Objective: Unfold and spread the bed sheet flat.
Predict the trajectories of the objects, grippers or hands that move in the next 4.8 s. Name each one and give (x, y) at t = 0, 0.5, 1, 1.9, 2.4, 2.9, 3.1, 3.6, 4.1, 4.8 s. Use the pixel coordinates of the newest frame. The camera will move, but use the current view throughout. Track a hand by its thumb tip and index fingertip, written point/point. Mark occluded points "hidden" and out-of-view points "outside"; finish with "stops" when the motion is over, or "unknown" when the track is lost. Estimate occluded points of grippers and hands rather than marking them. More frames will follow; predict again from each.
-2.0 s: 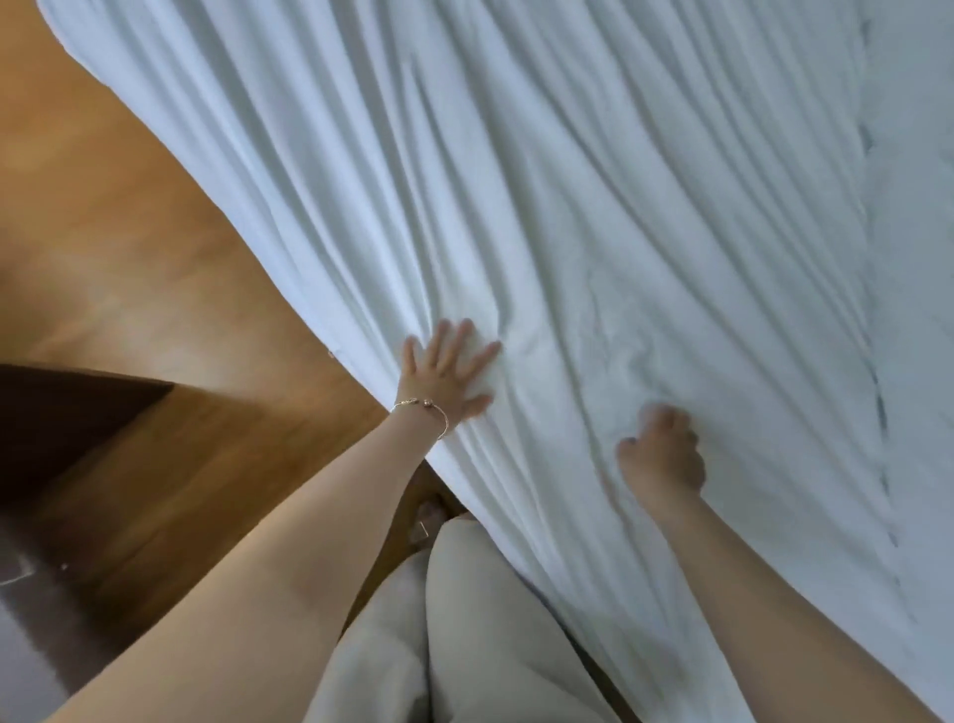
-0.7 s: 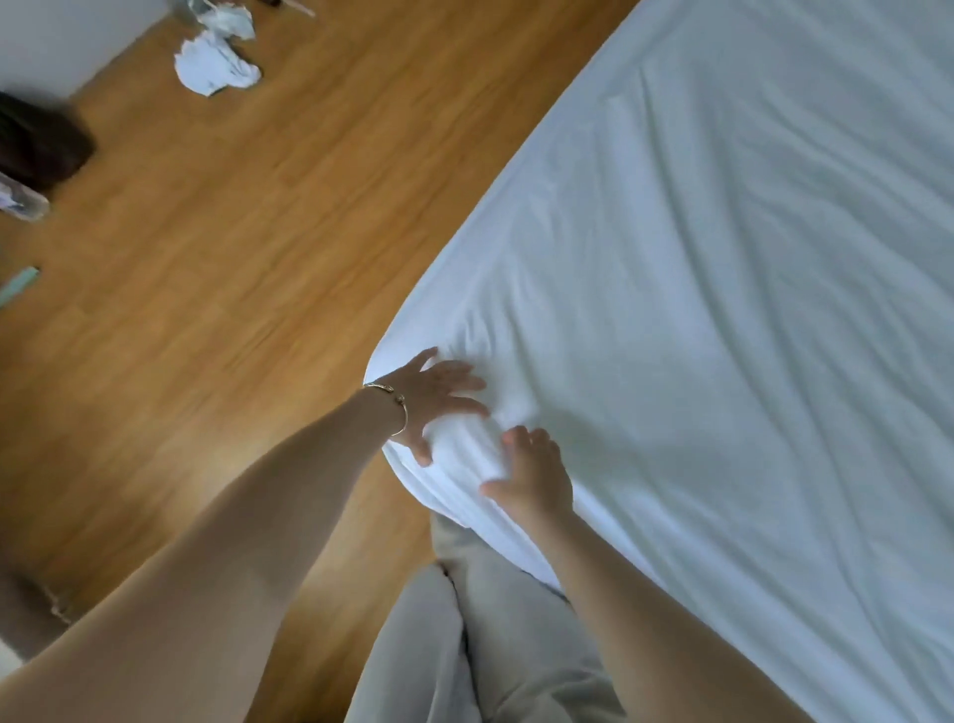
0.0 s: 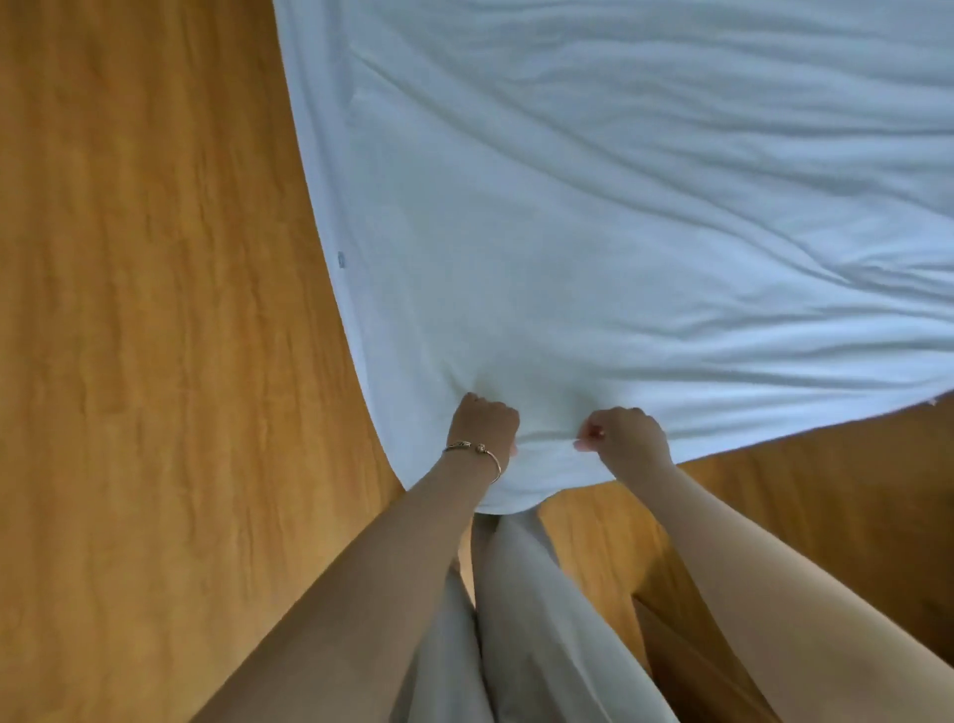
white bed sheet: (611, 209) (649, 213) (548, 141) (600, 92) (600, 92) (600, 92) (600, 92) (600, 92) (600, 92) outside
left hand: (505, 436)/(504, 433) (532, 446)/(524, 418) (414, 353)/(437, 339) outside outside outside outside outside outside outside
right hand: (583, 443)/(585, 445) (540, 439)/(552, 419) (446, 379)/(448, 360) outside outside outside outside outside outside outside

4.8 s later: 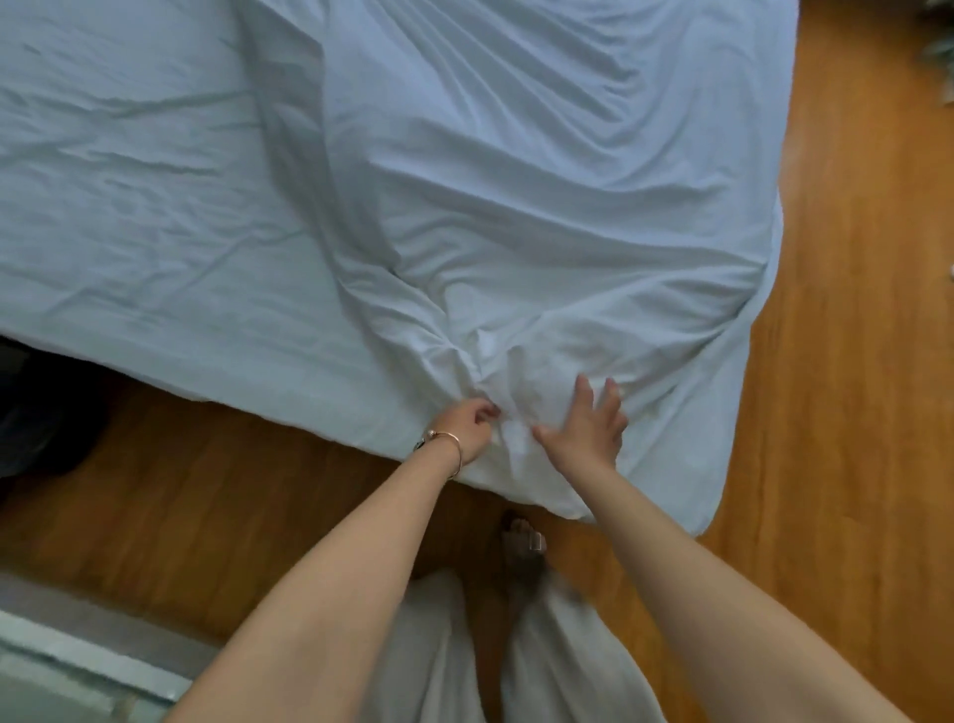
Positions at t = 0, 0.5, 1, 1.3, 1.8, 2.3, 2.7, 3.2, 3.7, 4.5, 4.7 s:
white bed sheet: (552, 194) (494, 136) (459, 51) outside (407, 17) outside (275, 2) (255, 19) (222, 18) outside (198, 25)
left hand: (482, 423)/(499, 411) (371, 262)/(370, 224) (331, 135)/(357, 136) (324, 106)/(339, 61) (268, 159)/(297, 114) (166, 106)/(190, 99) (171, 147)/(226, 120) (29, 161)/(103, 151) (131, 141)/(166, 108) (61, 152)/(143, 133) (75, 174)/(162, 157)
right hand: (534, 421)/(579, 377) (419, 310)/(457, 282) (344, 170)/(385, 128) (329, 94)/(365, 84) (388, 152)/(393, 168) (155, 97)/(220, 100) (185, 102)/(209, 128) (221, 198)/(221, 212) (109, 93)/(170, 117) (148, 134)/(160, 130) (124, 128)/(155, 136)

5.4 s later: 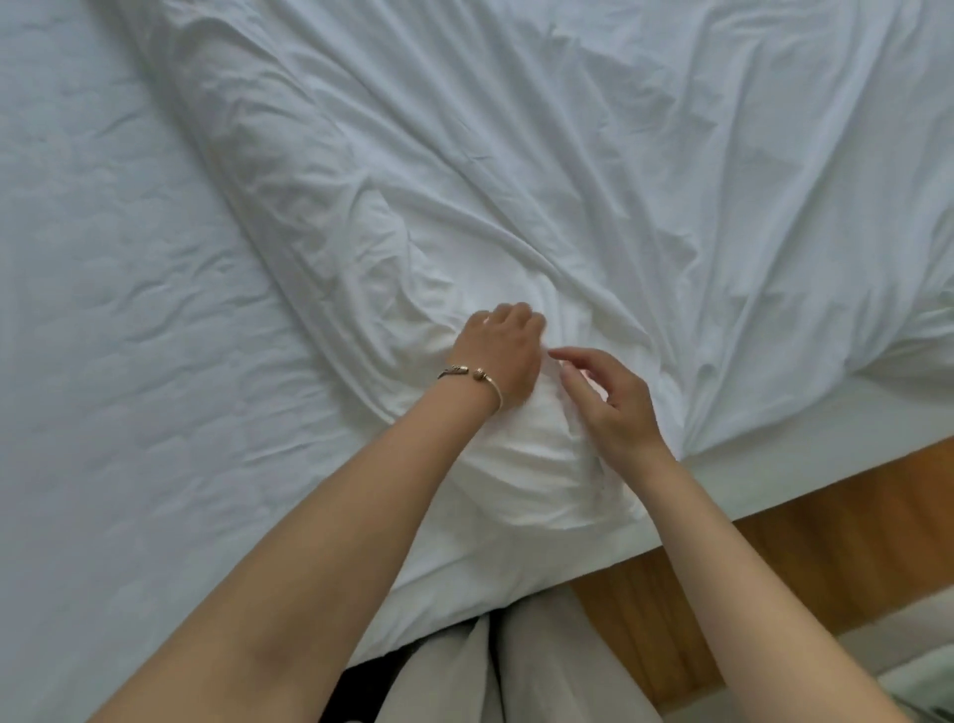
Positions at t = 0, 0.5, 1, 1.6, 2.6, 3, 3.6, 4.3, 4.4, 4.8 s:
white bed sheet: (581, 209) (544, 255) (529, 304) (482, 295) (444, 337) (398, 337) (226, 359) (105, 449) (101, 456) (101, 445)
left hand: (529, 343)/(526, 330) (376, 463)/(363, 452) (406, 442)/(393, 429) (353, 509)/(349, 507) (234, 635)/(241, 656) (303, 576)/(302, 574) (208, 633)/(171, 608) (30, 679)/(21, 644) (17, 674)/outside (53, 687)/outside
right hand: (565, 364)/(550, 352) (524, 467)/(514, 433) (408, 446)/(399, 415) (405, 481)/(395, 448) (417, 545)/(404, 518) (335, 603)/(328, 578) (218, 591)/(174, 582) (165, 667)/(173, 641) (135, 655)/(161, 633) (199, 683)/(238, 643)

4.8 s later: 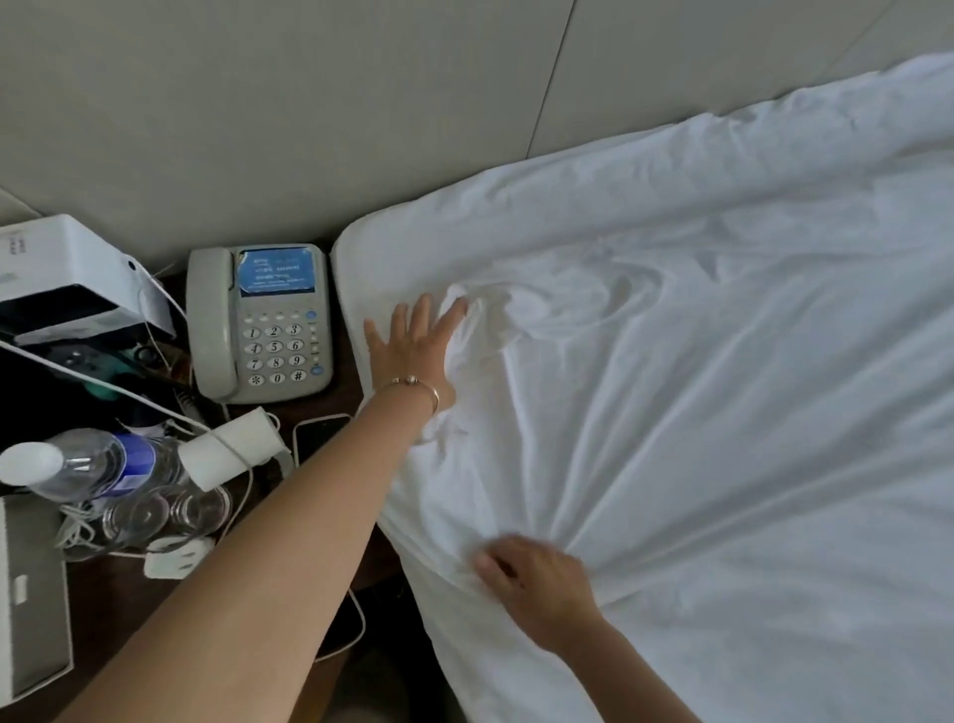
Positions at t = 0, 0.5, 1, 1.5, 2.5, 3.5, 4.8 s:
white bed sheet: (715, 447) (632, 402) (595, 394) (605, 396) (572, 373) (588, 419) (655, 392)
left hand: (446, 389)/(458, 295) (368, 323)/(387, 297) (361, 270)/(366, 290) (372, 287)/(348, 296) (345, 297)/(361, 251) (340, 358)/(357, 285) (424, 269)/(391, 301)
right hand: (476, 549)/(492, 557) (464, 354)/(460, 341) (361, 392)/(384, 367) (402, 427)/(409, 431) (434, 287)/(437, 271) (391, 344)/(414, 316) (467, 250)/(445, 251)

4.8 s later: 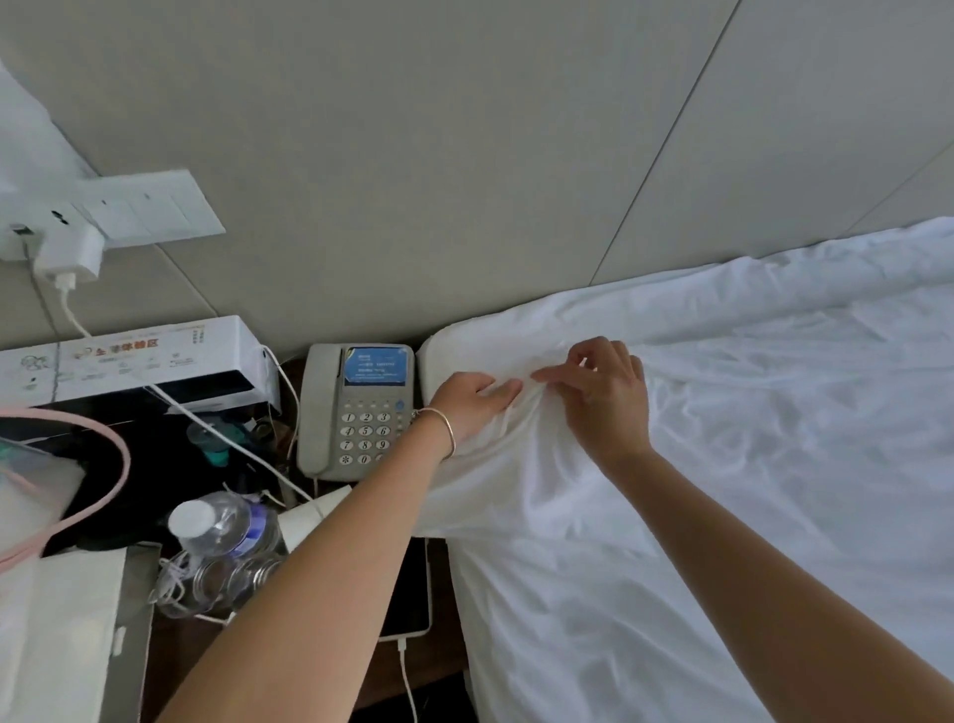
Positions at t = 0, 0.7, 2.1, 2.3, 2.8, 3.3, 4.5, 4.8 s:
white bed sheet: (730, 507) (730, 529) (749, 550) (752, 554) (735, 553) (727, 545) (742, 551) (776, 568)
left hand: (519, 380)/(490, 404) (487, 397)/(480, 435) (487, 377)/(464, 375) (527, 451)/(490, 416) (454, 419)/(455, 438) (486, 405)/(470, 425) (509, 441)/(480, 440) (516, 415)/(489, 428)
right hand: (561, 370)/(542, 368) (528, 433)/(537, 439) (594, 411)/(556, 445) (577, 415)/(548, 433) (531, 472)/(534, 477) (554, 406)/(536, 427) (531, 524)/(549, 528) (498, 658)/(520, 634)

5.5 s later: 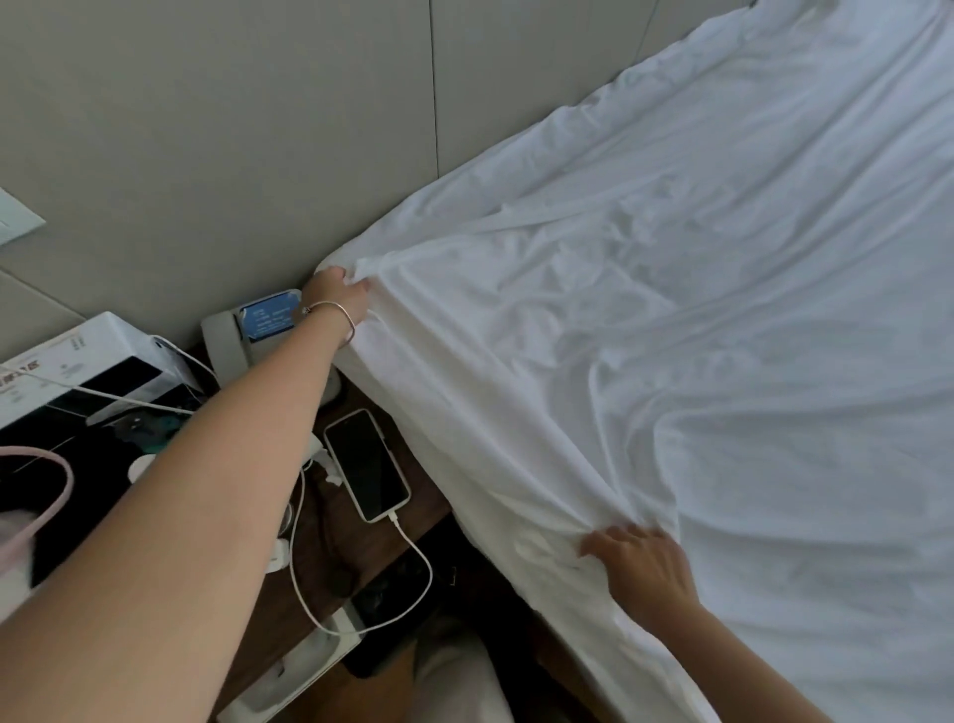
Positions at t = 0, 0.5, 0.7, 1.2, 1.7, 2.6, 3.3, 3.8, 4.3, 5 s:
white bed sheet: (715, 358) (699, 352) (675, 323) (565, 308) (557, 313) (480, 294) (627, 318) (695, 445) (750, 507) (882, 614)
left hand: (366, 277)/(349, 291) (346, 309)/(352, 300) (360, 329)/(358, 313) (424, 303)/(415, 278) (438, 322)/(410, 307) (358, 234)/(333, 248) (532, 420)/(528, 391) (622, 641)/(574, 595) (639, 689)/(631, 648) outside
right hand: (609, 559)/(579, 550) (530, 574)/(520, 548) (485, 425)/(490, 413) (461, 267)/(443, 238) (483, 275)/(484, 241) (425, 188)/(445, 203) (575, 443)/(566, 415) (648, 671)/(652, 654) (680, 702)/(683, 709) outside

